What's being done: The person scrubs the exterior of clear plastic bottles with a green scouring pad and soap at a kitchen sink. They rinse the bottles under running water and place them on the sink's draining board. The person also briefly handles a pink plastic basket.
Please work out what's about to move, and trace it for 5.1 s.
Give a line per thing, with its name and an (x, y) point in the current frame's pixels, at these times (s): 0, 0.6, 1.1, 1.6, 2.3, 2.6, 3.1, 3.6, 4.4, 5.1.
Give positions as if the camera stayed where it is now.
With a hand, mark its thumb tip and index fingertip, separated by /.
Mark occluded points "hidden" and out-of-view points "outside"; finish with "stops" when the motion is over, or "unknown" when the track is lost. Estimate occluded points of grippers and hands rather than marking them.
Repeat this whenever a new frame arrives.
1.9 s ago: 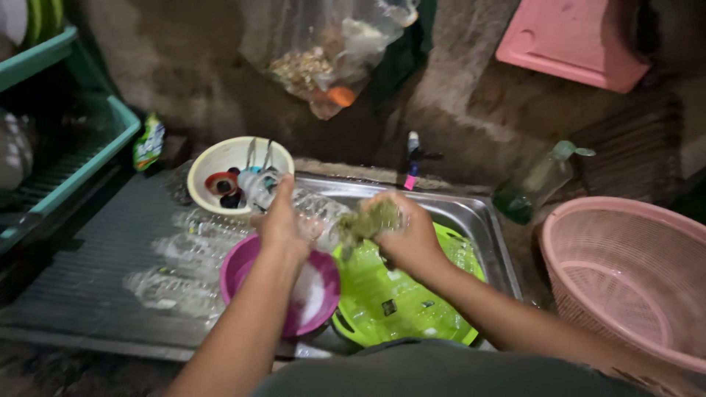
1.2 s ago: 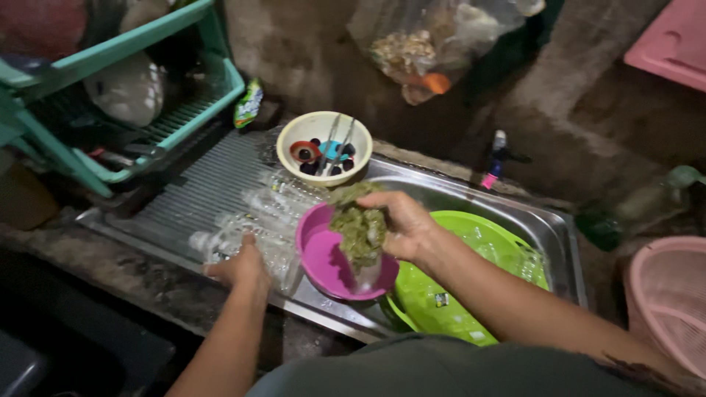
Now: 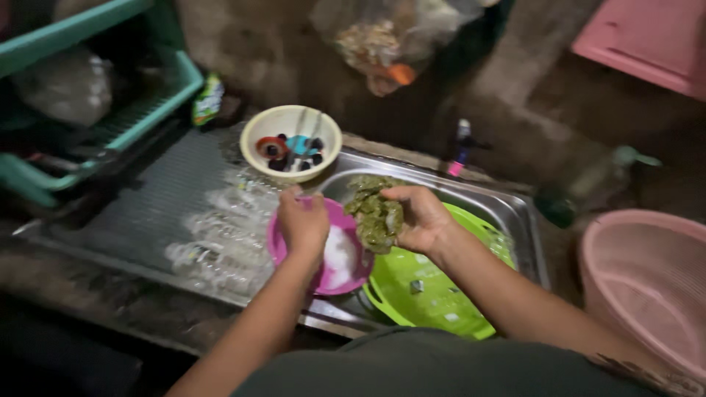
green scouring pad: (375, 212) (487, 230) (507, 229) (492, 224) (498, 214) (486, 186) (502, 153) (523, 129) (562, 120) (565, 127)
clear plastic bottle: hidden hidden hidden (435, 250) (442, 221) (469, 167) (483, 177) (505, 175) (549, 189) (544, 203)
left hand: (318, 195)/(299, 190) (431, 236)/(428, 234) (425, 234)/(414, 219) (416, 244)/(411, 225) (452, 242)/(441, 221) (459, 160)/(479, 174) (473, 159)/(490, 179) (510, 175)/(498, 170) (528, 190)/(578, 214) (539, 189)/(565, 201)
right hand: (385, 191)/(367, 194) (503, 209)/(483, 210) (524, 212)/(504, 212) (505, 208)/(491, 209) (525, 181)/(496, 193) (482, 175)/(482, 162) (496, 146)/(504, 143) (515, 114)/(524, 110) (570, 113)/(545, 103) (563, 123)/(551, 112)

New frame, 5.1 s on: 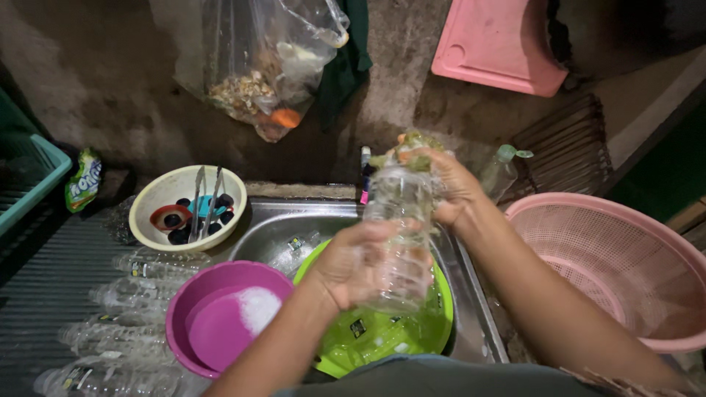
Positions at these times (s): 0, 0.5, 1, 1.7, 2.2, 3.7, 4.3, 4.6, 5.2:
green scouring pad: (413, 154) (398, 168) (399, 179) (331, 241) (386, 169) (355, 194) (347, 211) (346, 216) (344, 220)
clear plastic bottle: (398, 237) (387, 254) (384, 252) (332, 216) (378, 240) (359, 241) (329, 220) stops
left hand: (387, 227)/(422, 227) (410, 254)/(376, 220) (409, 233)/(386, 220) (315, 184)/(349, 197) (346, 194)/(393, 220) (324, 198)/(352, 207) (317, 183)/(337, 188) (314, 183)/(328, 185) (317, 189)/(337, 192)
right hand: (407, 152)/(399, 143) (387, 179)/(392, 158) (390, 176)/(389, 171) (320, 247)/(324, 206) (382, 162)/(376, 163) (350, 204)/(350, 193) (347, 222)/(345, 187) (348, 233)/(344, 192) (346, 226)/(336, 197)

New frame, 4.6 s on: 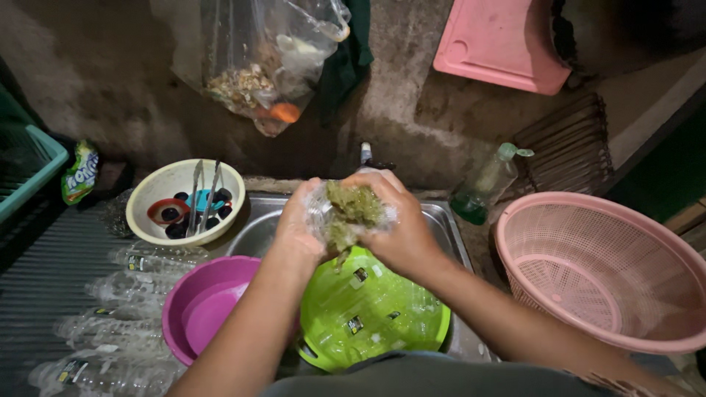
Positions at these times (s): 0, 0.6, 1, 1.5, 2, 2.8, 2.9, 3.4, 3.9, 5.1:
green scouring pad: (351, 212) (350, 216) (335, 189) (303, 224) (252, 281) (247, 270) (281, 255) (380, 233) (432, 227) (405, 216)
clear plastic bottle: (329, 216) (328, 218) (356, 234) (291, 237) (147, 310) (109, 344) (109, 338) stops
clear plastic bottle: hidden hidden hidden hidden hidden hidden hidden (416, 290) (424, 278) (394, 243)
left hand: (316, 178)/(331, 181) (319, 184)/(340, 187) (328, 184)/(360, 200) (272, 205)/(260, 212) (148, 294)/(65, 323) (120, 313)/(29, 332) (151, 279)/(69, 276) (354, 271)/(351, 267) (430, 284)/(420, 261) (386, 210)/(398, 217)
right hand: (353, 228)/(350, 188) (350, 221)/(342, 193) (335, 184)/(332, 164) (310, 229)/(315, 208) (241, 246)/(228, 254) (248, 232)/(225, 248) (280, 216)/(258, 236) (389, 194)/(362, 212) (444, 191)/(415, 205) (405, 197)/(399, 195)

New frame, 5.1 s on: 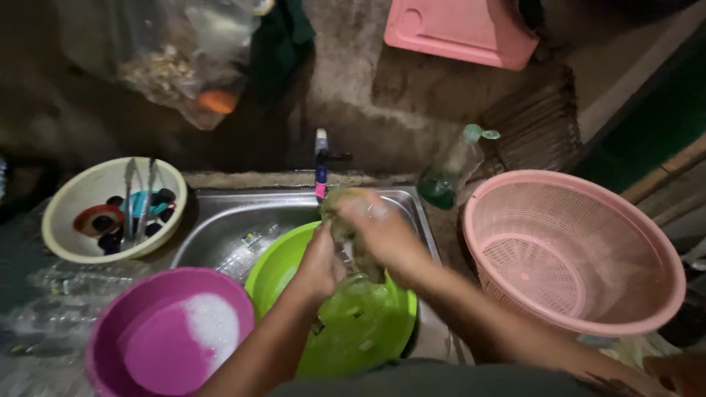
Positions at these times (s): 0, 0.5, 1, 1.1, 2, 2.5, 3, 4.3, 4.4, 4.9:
green scouring pad: (349, 226) (329, 209) (293, 204) (296, 204) (318, 188) (324, 183) (332, 185) (313, 197) (319, 196) (317, 186)
clear plastic bottle: (347, 248) (316, 222) (301, 284) (303, 296) (308, 310) (313, 300) (307, 295) (293, 287) (301, 288) (281, 306)
left hand: (334, 213)/(352, 218) (297, 206)/(309, 205) (304, 259)/(281, 238) (322, 292)/(288, 253) (312, 285)/(340, 271) (333, 284)/(313, 245) (336, 275)/(304, 229) (250, 222)/(310, 243) (262, 229)/(315, 251) (263, 269)/(331, 261)
right hand: (345, 206)/(343, 200) (322, 221)/(330, 202) (278, 194)/(285, 199) (271, 201)/(277, 203) (310, 196)/(306, 193) (311, 199)/(310, 182) (316, 194)/(313, 187) (299, 195)/(296, 194) (303, 200)/(301, 198) (305, 194)/(303, 189)

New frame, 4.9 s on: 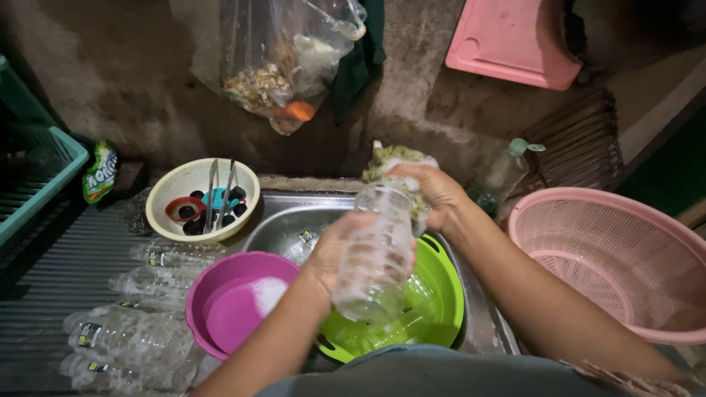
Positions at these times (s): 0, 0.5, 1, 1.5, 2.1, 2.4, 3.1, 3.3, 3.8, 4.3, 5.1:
green scouring pad: (397, 168) (402, 173) (350, 199) (327, 228) (341, 207) (321, 228) (348, 186) (316, 231) (273, 265) (275, 254) (354, 239)
clear plastic bottle: (376, 251) (382, 256) (350, 240) (328, 208) (334, 222) (340, 217) (354, 241) (301, 242) (178, 269) (130, 276) (156, 280)
left hand: (370, 216)/(413, 224) (399, 224)/(394, 216) (316, 198)/(339, 212) (311, 181)/(335, 178) (334, 186)/(348, 181) (337, 188)/(357, 192) (345, 202)/(348, 205) (280, 219)/(256, 230) (184, 249)/(115, 272) (150, 257)/(76, 269) (258, 214)/(235, 207)
right hand: (387, 173)/(384, 170) (383, 166)/(379, 174) (334, 212)/(336, 200) (327, 243)/(323, 199) (339, 220)/(340, 181) (319, 269)/(311, 231) (348, 180)/(337, 187) (311, 226)/(307, 227) (249, 253)/(248, 245) (253, 227)/(253, 234) (338, 200)/(334, 210)

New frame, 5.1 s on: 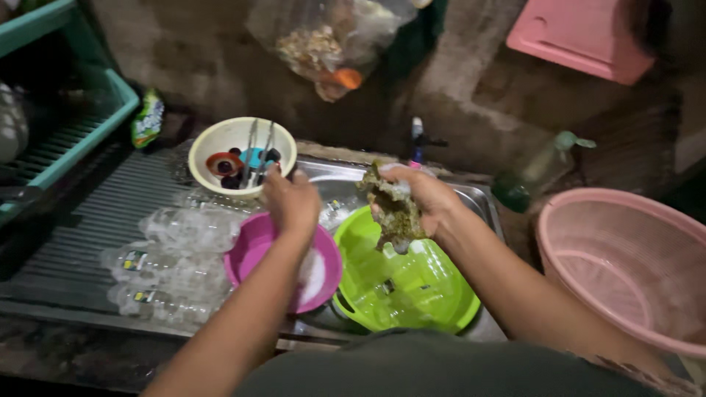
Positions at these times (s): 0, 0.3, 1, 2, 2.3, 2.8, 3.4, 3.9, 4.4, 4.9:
green scouring pad: (394, 210) (441, 217) (463, 244) (464, 253) (434, 224) (433, 173) (449, 144) (470, 145) (465, 138) (465, 148)
clear plastic bottle: hidden hidden (418, 297) (420, 293) (429, 250) (441, 206) (442, 201) (462, 207) (469, 202) (443, 214)
left hand: (298, 176)/(275, 167) (378, 191)/(375, 193) (422, 240)/(413, 231) (433, 285)/(418, 283) (424, 219)/(438, 233) (434, 195)/(432, 194) (445, 191)/(416, 169) (435, 188)/(469, 220) (433, 182)/(479, 207) (463, 205)/(425, 178)
right hand: (383, 170)/(376, 179) (438, 180)/(426, 191) (463, 213)/(451, 221) (465, 220)/(453, 230) (439, 187)/(422, 195) (445, 165)/(435, 168) (434, 144)/(435, 146) (459, 142)/(456, 140) (466, 139)/(463, 138) (460, 141)/(457, 138)

